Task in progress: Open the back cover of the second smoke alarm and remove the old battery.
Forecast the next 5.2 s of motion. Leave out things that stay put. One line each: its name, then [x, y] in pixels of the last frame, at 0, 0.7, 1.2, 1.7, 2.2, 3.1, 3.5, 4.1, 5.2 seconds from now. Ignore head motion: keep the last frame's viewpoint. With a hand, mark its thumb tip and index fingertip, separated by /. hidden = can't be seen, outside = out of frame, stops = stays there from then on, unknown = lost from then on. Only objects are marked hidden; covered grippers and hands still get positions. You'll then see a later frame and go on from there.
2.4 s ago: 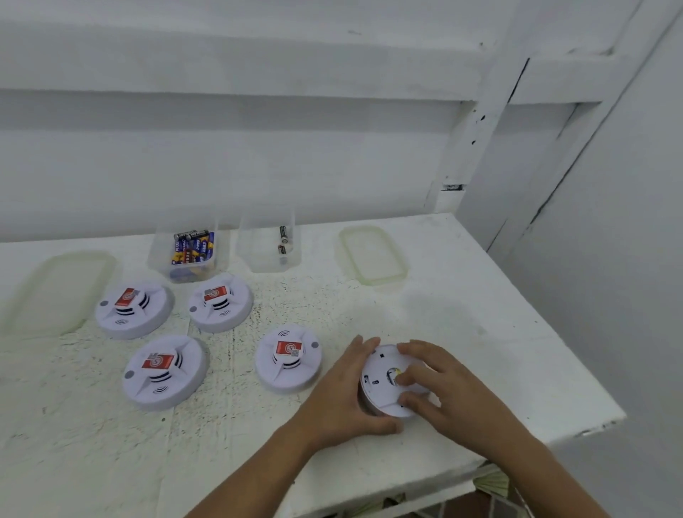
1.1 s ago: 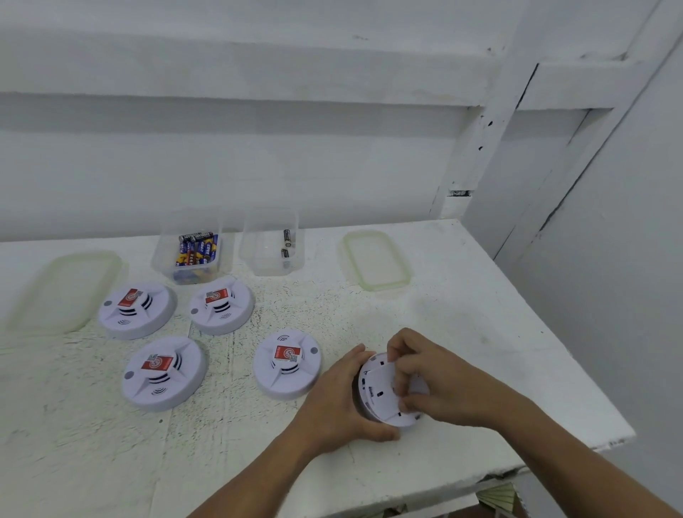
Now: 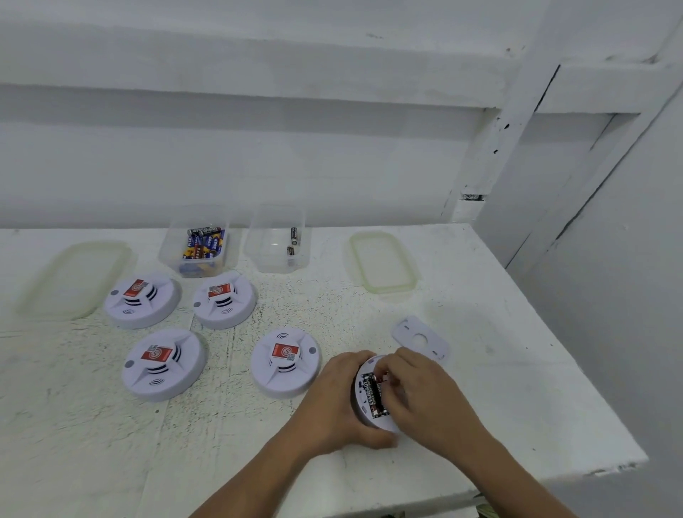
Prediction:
white round smoke alarm: [382, 393] [387, 394] [300, 306] [155, 252] [146, 251] [131, 259] [137, 259] [124, 251] [109, 252]
black AA battery: [381, 393] [382, 390] [330, 261] hidden hidden hidden hidden hidden hidden
black AA battery: [371, 396] [371, 396] [285, 312] [145, 261] [138, 259] [138, 264] [135, 258] [269, 233] hidden
left hand: [400, 442]/[394, 370] [405, 436]/[392, 378] [319, 350]/[296, 278] [176, 287]/[153, 225] [161, 288]/[142, 224] [146, 298]/[147, 227] [151, 299]/[144, 228] [141, 289]/[114, 228] [131, 285]/[94, 230]
right hand: [384, 381]/[380, 382] [377, 381]/[387, 375] [326, 249]/[332, 244] [275, 231]/[267, 230] [207, 208]/[202, 211] [142, 262]/[138, 261] [139, 258]/[132, 257] [273, 233]/[271, 233] [204, 221]/[197, 223]

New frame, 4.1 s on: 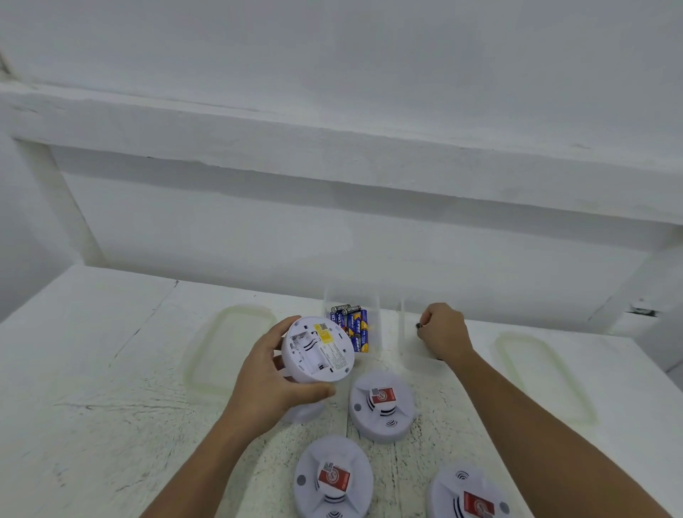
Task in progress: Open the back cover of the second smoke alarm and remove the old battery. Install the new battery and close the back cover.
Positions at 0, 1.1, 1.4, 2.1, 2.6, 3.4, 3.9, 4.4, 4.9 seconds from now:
white round smoke alarm: [318, 350] [300, 347] [300, 346] [325, 350] [326, 359] [330, 367] [331, 370] [333, 369] [337, 360]
black AA battery with white lettering: hidden hidden hidden [360, 310] [323, 359] [325, 373] [325, 376] [325, 373] [328, 364]
left hand: [332, 399]/[309, 322] [318, 388]/[288, 320] [318, 388]/[286, 320] [344, 400]/[315, 322] [350, 412]/[319, 318] [330, 404]/[320, 328] [332, 406]/[322, 330] [334, 402]/[327, 327] [337, 391]/[330, 322]
right hand: [426, 328]/[423, 326] [356, 304]/[350, 305] [345, 283]/[347, 291] [361, 313]/[353, 295] [325, 367]/[324, 358] [339, 377]/[326, 360] [341, 387]/[327, 369] [340, 385]/[327, 365] [342, 373]/[327, 358]

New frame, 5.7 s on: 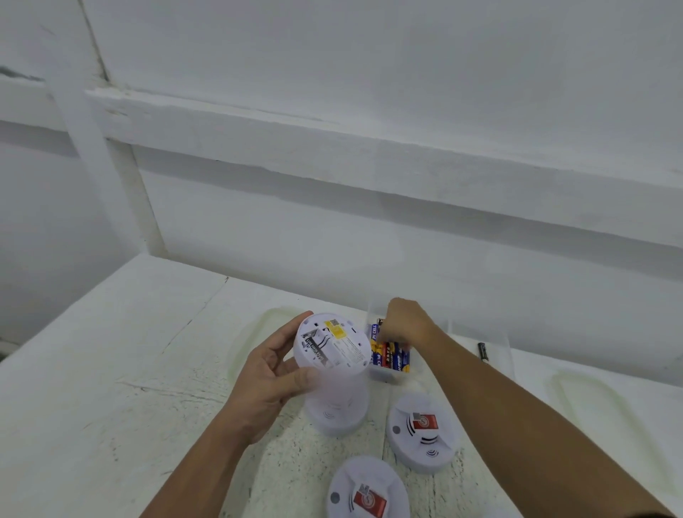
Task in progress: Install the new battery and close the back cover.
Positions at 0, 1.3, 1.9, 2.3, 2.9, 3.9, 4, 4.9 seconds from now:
white round smoke alarm: [332, 347] [366, 372] [374, 380] [379, 385] [384, 380] [461, 425] [482, 450] outside
black AA battery with white lettering: [316, 349] [354, 376] [360, 383] [367, 388] [372, 387] [446, 426] [465, 450] outside
red AA battery: hidden [367, 360] [371, 375] [379, 387] [382, 382] [454, 420] [473, 443] outside
left hand: [327, 388]/[318, 320] [364, 407]/[354, 331] [370, 416]/[358, 336] [375, 417]/[365, 340] [383, 411]/[376, 331] [462, 460]/[437, 370] [487, 500]/[457, 394] outside
right hand: [384, 337]/[392, 330] [363, 360]/[360, 338] [366, 373]/[362, 358] [366, 364]/[369, 362] [369, 362]/[370, 334] [461, 410]/[451, 368] [481, 434]/[470, 388] outside

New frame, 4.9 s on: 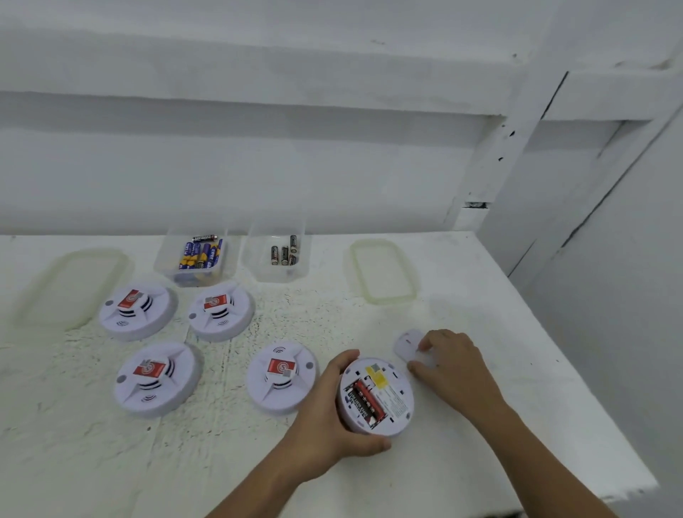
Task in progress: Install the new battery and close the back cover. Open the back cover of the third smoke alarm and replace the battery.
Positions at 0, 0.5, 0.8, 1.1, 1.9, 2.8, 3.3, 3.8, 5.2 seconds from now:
white round smoke alarm: [376, 397] [395, 397] [396, 396] [395, 396] [392, 395] [399, 393] [400, 364] [392, 370] [393, 375]
white plastic back cover: [416, 348] [415, 370] [403, 392] [400, 392] [394, 391] [401, 389] hidden hidden hidden
black AA battery with white lettering: [361, 405] [380, 403] hidden hidden hidden hidden hidden hidden hidden
red AA battery: [370, 399] [389, 397] hidden hidden hidden hidden hidden hidden hidden
left hand: [388, 451]/[363, 357] [408, 445]/[390, 356] [404, 445]/[387, 361] [403, 447]/[386, 356] [400, 448]/[384, 362] [407, 427]/[381, 357] [374, 370]/[384, 348] [367, 387]/[366, 343] [366, 388]/[369, 343]
right hand: [409, 357]/[421, 347] [417, 389]/[419, 379] [408, 408]/[398, 394] [406, 405]/[374, 396] [399, 409]/[369, 397] [428, 426]/[390, 384] [422, 347]/[404, 338] [412, 356]/[395, 354] [414, 362]/[398, 360]

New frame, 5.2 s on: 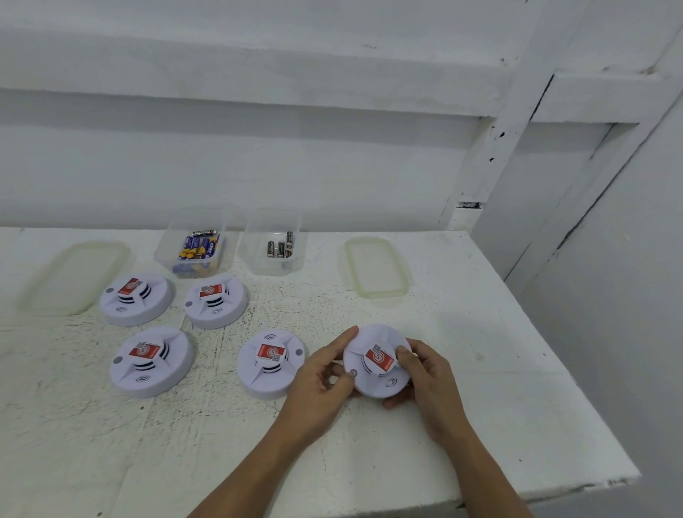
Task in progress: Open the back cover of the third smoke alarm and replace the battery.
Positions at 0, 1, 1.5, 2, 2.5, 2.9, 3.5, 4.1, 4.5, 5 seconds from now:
white round smoke alarm: [378, 361] [378, 362] [379, 362] [378, 362] [378, 363] [377, 362] [339, 304] [309, 297] stops
left hand: [351, 373]/[355, 330] [350, 373]/[355, 330] [352, 373]/[356, 331] [351, 373]/[355, 330] [351, 373]/[354, 330] [351, 373]/[355, 331] [314, 303]/[313, 275] [286, 288]/[287, 272] [276, 282]/[275, 269] [159, 303]/[157, 305]
right hand: [399, 348]/[384, 347] [399, 348]/[384, 347] [399, 348]/[383, 349] [399, 348]/[383, 349] [398, 349]/[383, 351] [398, 349]/[384, 349] [361, 296]/[347, 305] [329, 285]/[332, 302] [331, 276]/[334, 266] [214, 296]/[218, 311]

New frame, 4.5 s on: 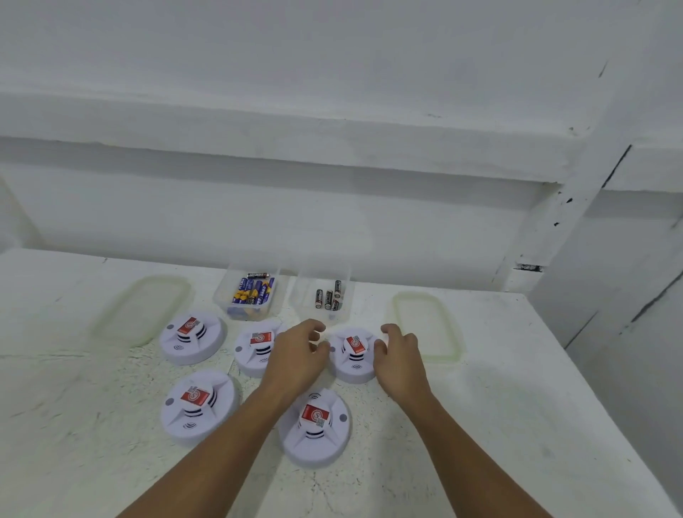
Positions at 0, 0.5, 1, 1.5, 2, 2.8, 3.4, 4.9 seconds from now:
white round smoke alarm: [200, 405] [200, 405] [195, 398] [167, 407] [157, 420] [159, 419] [164, 418] [180, 413]
left hand: [325, 338]/[324, 323] [213, 348]/[211, 351] [184, 380]/[182, 376] [129, 422]/[151, 384] [119, 483]/[160, 374] [132, 464]/[162, 379] [141, 467]/[177, 377] [158, 451]/[181, 392]
right hand: [380, 336]/[383, 325] [265, 348]/[266, 363] [214, 383]/[220, 380] [158, 437]/[161, 414] [145, 436]/[154, 421] [170, 424]/[159, 410] [180, 433]/[160, 408] [173, 447]/[163, 378]

